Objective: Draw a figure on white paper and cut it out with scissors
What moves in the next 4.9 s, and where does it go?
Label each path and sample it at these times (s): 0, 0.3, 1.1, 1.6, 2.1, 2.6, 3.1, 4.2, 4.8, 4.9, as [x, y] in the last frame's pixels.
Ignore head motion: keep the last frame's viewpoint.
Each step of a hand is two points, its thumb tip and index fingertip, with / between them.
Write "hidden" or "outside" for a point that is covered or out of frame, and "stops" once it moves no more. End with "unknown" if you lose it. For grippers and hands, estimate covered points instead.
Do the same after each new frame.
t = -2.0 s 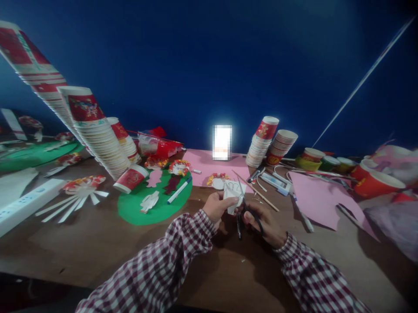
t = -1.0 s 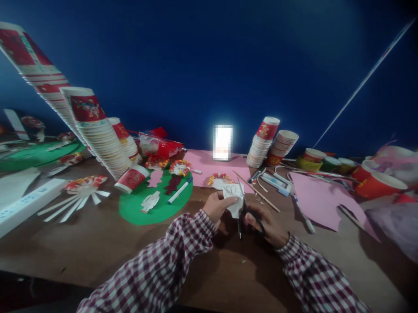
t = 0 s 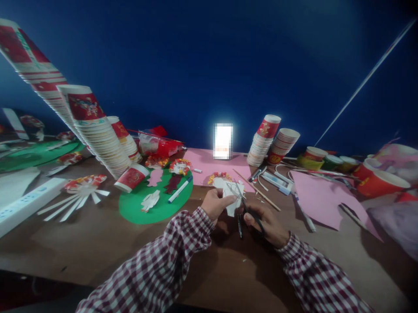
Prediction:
right hand: [245, 215]/[238, 214] [244, 215]/[239, 215] [244, 215]/[238, 214] [245, 216]/[239, 215] [245, 214]/[240, 216] [245, 214]/[241, 216] [245, 214]/[240, 215] [245, 212]/[243, 218] stops

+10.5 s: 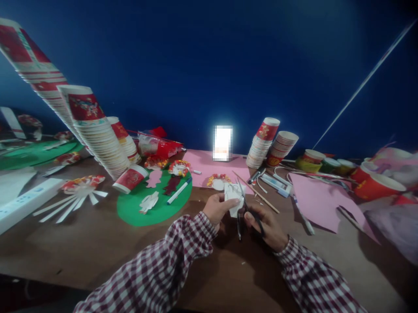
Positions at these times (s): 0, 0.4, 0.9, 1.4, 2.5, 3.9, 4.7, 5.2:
left hand: [243, 200]/[241, 199] [242, 200]/[240, 199] [240, 198]/[238, 197] [242, 200]/[239, 199] [242, 200]/[240, 199] [236, 205]/[235, 201] [233, 206]/[234, 203] [232, 206]/[233, 203]
right hand: [245, 214]/[239, 213] [245, 214]/[238, 212] [245, 214]/[240, 214] [245, 215]/[239, 214] [246, 215]/[239, 214] [246, 221]/[242, 221] [245, 223]/[242, 224] [245, 223]/[241, 224]

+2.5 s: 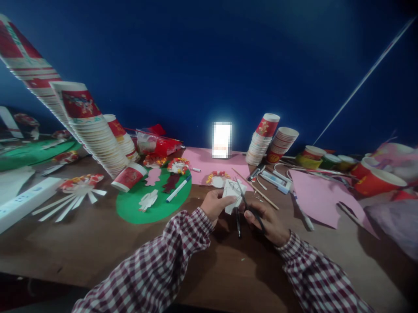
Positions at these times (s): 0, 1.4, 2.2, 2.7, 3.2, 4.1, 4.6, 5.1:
white paper with drawn figure: [233, 192] [231, 195] [230, 196] [230, 196] [230, 196] [230, 200] stops
left hand: [241, 197]/[239, 196] [235, 202]/[234, 198] [233, 203]/[233, 200] [231, 203]/[232, 200] [231, 203]/[232, 201] [233, 207]/[233, 204] stops
right hand: [245, 212]/[239, 211] [245, 218]/[241, 218] [244, 220]/[242, 221] [244, 220]/[241, 221] [244, 220]/[240, 221] [243, 224]/[241, 224] stops

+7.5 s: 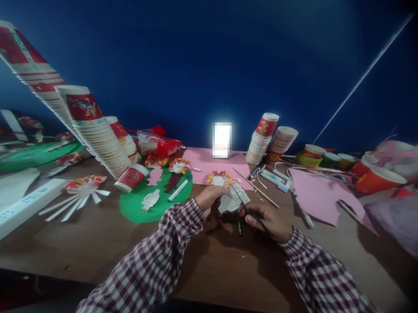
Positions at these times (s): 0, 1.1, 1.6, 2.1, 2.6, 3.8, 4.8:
left hand: [233, 190]/[232, 196] [236, 201]/[234, 203] [235, 203]/[234, 203] [235, 203]/[233, 204] [234, 203]/[233, 203] [239, 201]/[239, 200] [235, 203]/[234, 204]

